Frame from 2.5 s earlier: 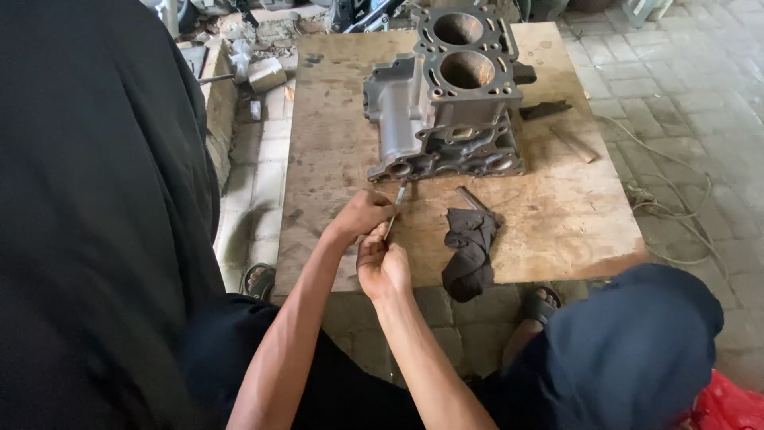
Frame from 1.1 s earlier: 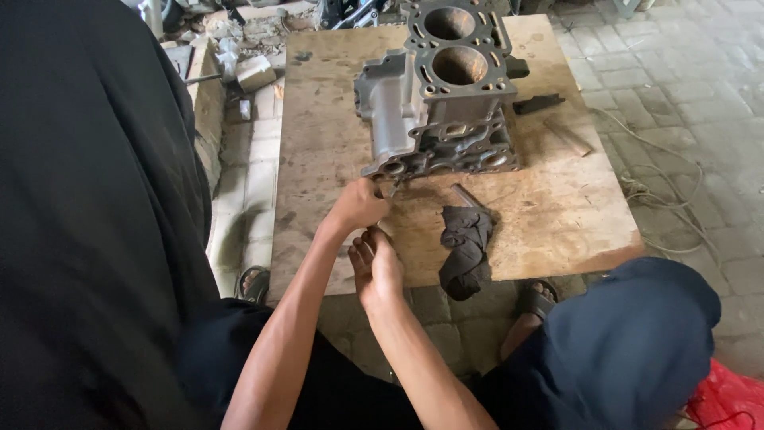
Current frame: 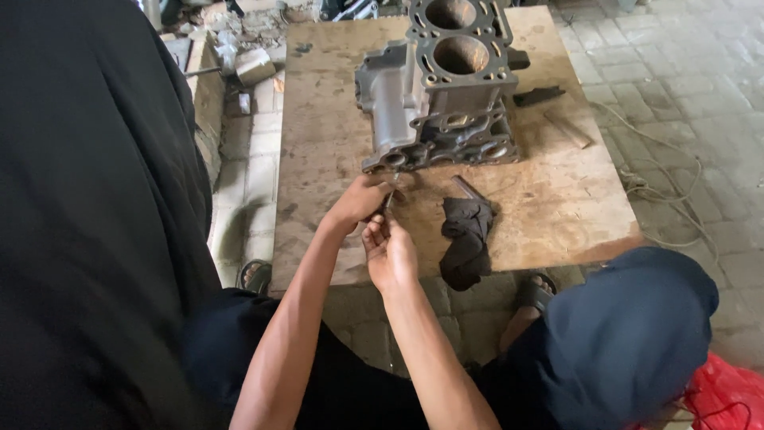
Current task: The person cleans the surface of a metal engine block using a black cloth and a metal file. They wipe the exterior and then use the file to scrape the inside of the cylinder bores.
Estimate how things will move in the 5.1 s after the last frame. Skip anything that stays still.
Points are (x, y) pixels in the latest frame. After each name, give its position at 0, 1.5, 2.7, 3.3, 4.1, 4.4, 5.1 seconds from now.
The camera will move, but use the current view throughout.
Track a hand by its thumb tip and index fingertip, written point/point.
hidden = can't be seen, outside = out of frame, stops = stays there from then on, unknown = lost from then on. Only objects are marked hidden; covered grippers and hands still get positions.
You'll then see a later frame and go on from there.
small brush with thin grey handle: (389, 201) (389, 196) (447, 204) (532, 133) (591, 154) (595, 148) (601, 153)
black cloth: (466, 241) (466, 241) (466, 241) (470, 225) (423, 231) (412, 215) (404, 226)
left hand: (387, 187)/(395, 189) (393, 194)/(383, 204) (459, 207)/(455, 231) (486, 281)/(494, 248) (382, 247)/(376, 248) (376, 242)/(368, 243) (373, 259)/(365, 259)
right hand: (385, 214)/(380, 215) (379, 214)/(376, 221) (470, 236)/(480, 214) (559, 151)/(560, 148) (612, 171)/(608, 165) (617, 164)/(609, 155) (616, 167)/(617, 177)

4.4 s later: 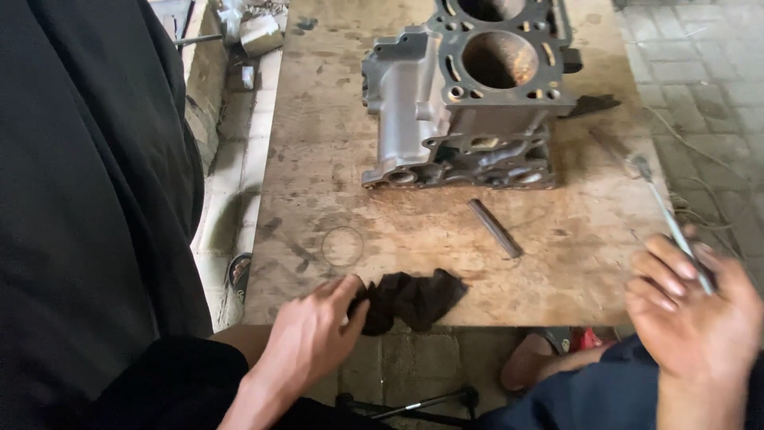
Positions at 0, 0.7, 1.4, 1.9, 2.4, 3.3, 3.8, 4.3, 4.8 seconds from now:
small brush with thin grey handle: (672, 223) (676, 225) (669, 251) (674, 251) (673, 255) (667, 256) (678, 262) (662, 262) (652, 260)
black cloth: (408, 300) (398, 298) (338, 271) (372, 233) (375, 231) (372, 240) (377, 238) (352, 288) (354, 258)
left hand: (365, 299)/(355, 297) (361, 314)/(352, 311) (344, 270)/(329, 237) (416, 250)/(386, 211) (406, 240)/(386, 214) (414, 256)/(386, 218) (397, 239)/(382, 206) (353, 276)/(365, 270) (373, 263)/(370, 223)
right hand: (704, 253)/(695, 238) (695, 246)/(699, 266) (726, 258)/(718, 272) (724, 264)/(722, 276) (733, 267)/(722, 279) (726, 268)/(717, 280) (739, 275)/(729, 286) (720, 273)/(711, 285) (707, 271)/(700, 283)

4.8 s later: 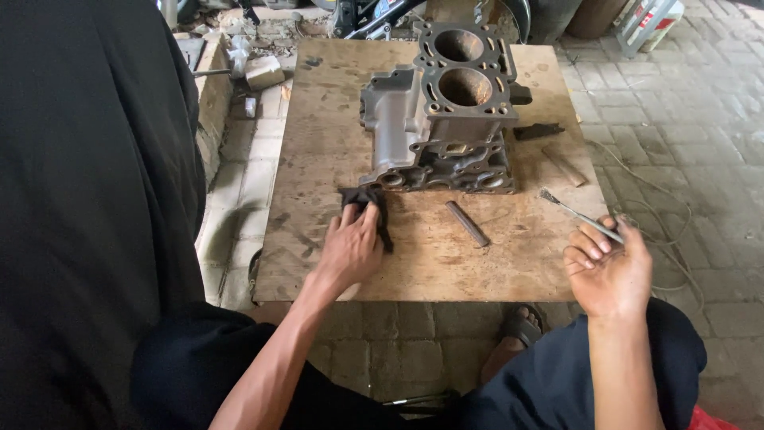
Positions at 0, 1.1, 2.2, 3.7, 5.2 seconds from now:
small brush with thin grey handle: (581, 216) (594, 218) (592, 216) (601, 219) (609, 218)
black cloth: (369, 210) (376, 200) (394, 212) (413, 245) (444, 199)
left hand: (376, 236)/(374, 205) (391, 223)/(378, 207) (393, 231)/(404, 213) (423, 239)/(415, 239) (471, 232)/(464, 207)
right hand: (616, 220)/(612, 228) (631, 221)/(623, 230) (629, 222)/(623, 229) (638, 225)/(632, 232) (647, 224)/(641, 233)

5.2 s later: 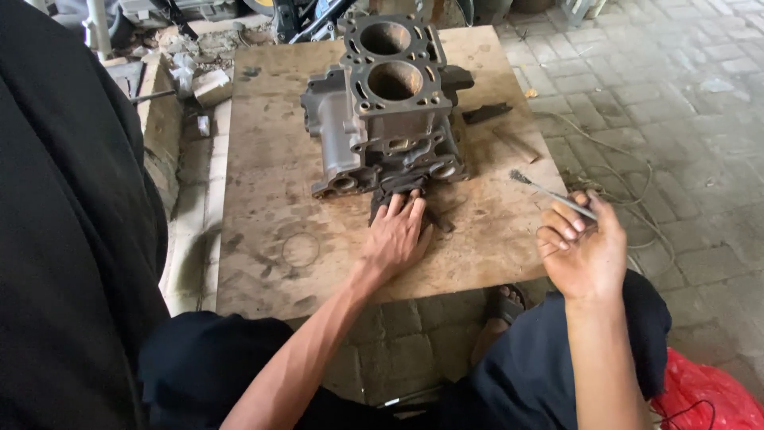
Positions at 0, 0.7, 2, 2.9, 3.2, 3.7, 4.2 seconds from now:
small brush with thin grey handle: (554, 195) (553, 194) (553, 197) (394, 202) (389, 204) (401, 211) (457, 224)
black cloth: (400, 196) (407, 212) (397, 239) (308, 253) (311, 253) (310, 252) (324, 241)
left hand: (431, 226)/(421, 201) (431, 204)/(431, 205) (370, 218)/(382, 223) (335, 284)/(320, 254) (339, 282)/(324, 257) (337, 279)/(323, 256) (363, 272)/(355, 241)
right hand: (590, 196)/(586, 206) (591, 196)/(585, 205) (587, 198)/(585, 207) (398, 195)/(389, 198) (396, 200)/(394, 208) (408, 206)/(395, 209) (446, 219)/(437, 216)

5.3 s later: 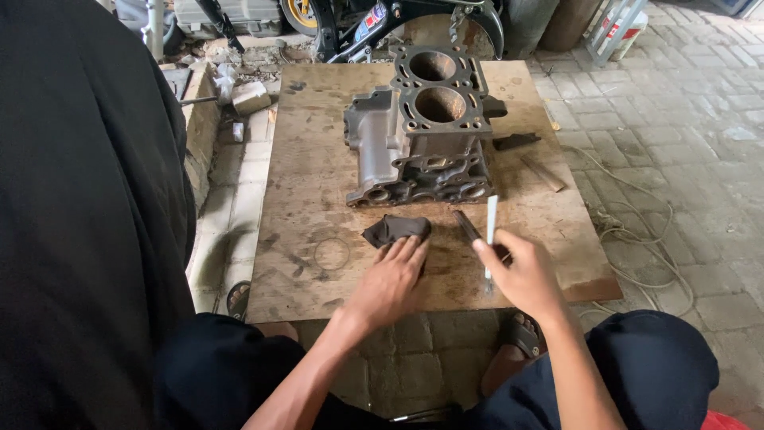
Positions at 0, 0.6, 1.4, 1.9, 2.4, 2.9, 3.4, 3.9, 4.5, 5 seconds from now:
small brush with thin grey handle: (491, 244) (443, 262) stops
black cloth: (398, 233) (386, 254) (369, 246) (381, 253) stops
left hand: (414, 293)/(426, 244) (373, 286)/(373, 248) (360, 260)/(354, 233) (355, 211)/(342, 181) (375, 201)/(362, 175) (374, 193)/(355, 183) (373, 193)/(356, 182) (374, 192)/(357, 180) (372, 197)/(357, 192) (373, 210)/(356, 195)
right hand: (478, 247)/(478, 260) (447, 272)/(447, 270) (508, 239)/(506, 232) (482, 239)/(480, 220) (480, 180)/(497, 169) (470, 197)/(480, 162) (467, 190)/(479, 158) (474, 187)/(485, 158) (470, 192)/(481, 165) (476, 218)/(483, 196)

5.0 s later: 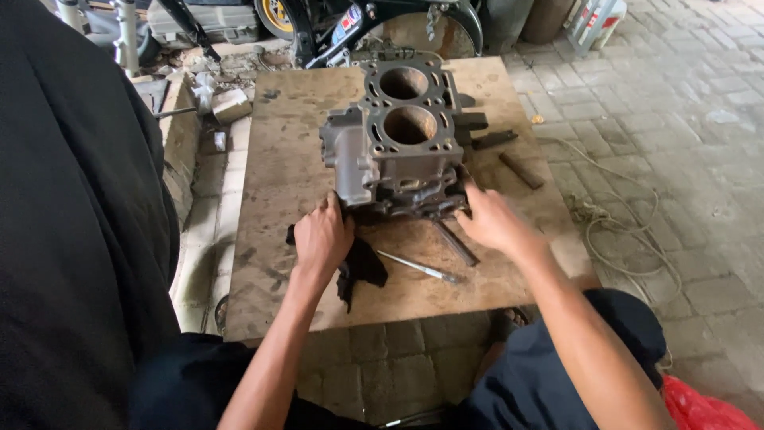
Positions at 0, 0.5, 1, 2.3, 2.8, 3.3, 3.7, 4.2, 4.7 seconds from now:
wooden-handled wire brush: (521, 171) (519, 167) (527, 150) (461, 155) (468, 132) (458, 152) (452, 158) (467, 125) (470, 124)
left hand: (350, 219)/(333, 205) (353, 232)/(330, 221) (359, 241)/(332, 205) (358, 238)/(331, 209) (357, 233)/(330, 201) (357, 242)/(331, 211) stops
right hand: (454, 223)/(461, 200) (512, 175)/(531, 173) (521, 164)/(524, 148) (448, 164)/(441, 150) (466, 152)/(456, 132) (452, 171)/(422, 148) (455, 175)/(422, 151) (448, 163)/(420, 137) (471, 136)/(439, 115)

